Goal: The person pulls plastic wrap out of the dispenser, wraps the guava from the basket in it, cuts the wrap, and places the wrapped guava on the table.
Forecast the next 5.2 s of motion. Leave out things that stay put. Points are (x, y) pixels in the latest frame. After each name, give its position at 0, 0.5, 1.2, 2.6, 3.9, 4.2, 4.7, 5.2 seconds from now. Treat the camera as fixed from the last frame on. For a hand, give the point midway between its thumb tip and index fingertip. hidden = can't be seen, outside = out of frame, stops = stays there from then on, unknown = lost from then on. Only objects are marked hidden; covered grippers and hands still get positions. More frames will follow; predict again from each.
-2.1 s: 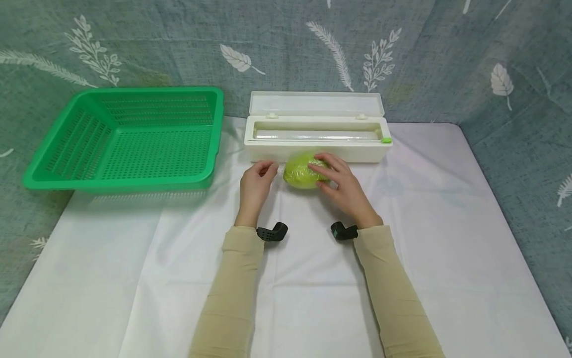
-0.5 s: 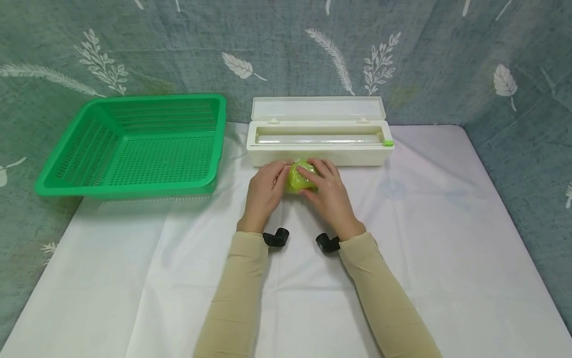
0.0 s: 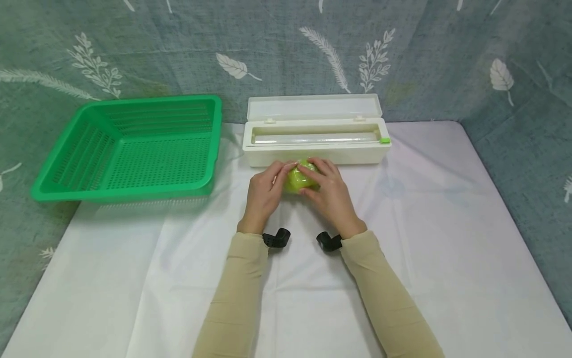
right hand: (288, 179) (287, 179) (288, 176) (294, 170) (299, 163) (290, 166) (285, 166) (312, 157)

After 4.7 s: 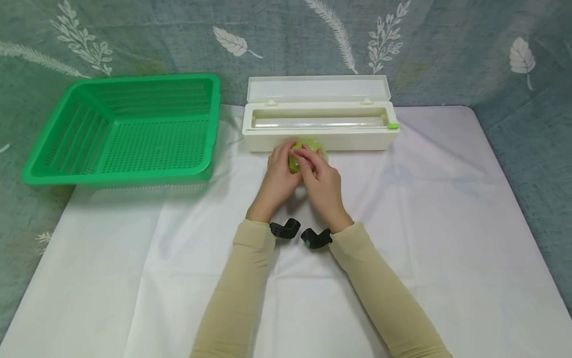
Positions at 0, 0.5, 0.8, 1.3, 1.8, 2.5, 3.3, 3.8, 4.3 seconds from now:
green guava in clear plastic wrap: (306, 157) (305, 160) (305, 160) (303, 161) (303, 161) (308, 171) stops
right hand: (287, 154) (317, 145) (319, 161) (309, 172) (307, 174) (299, 157) (295, 159) (295, 165) (298, 166)

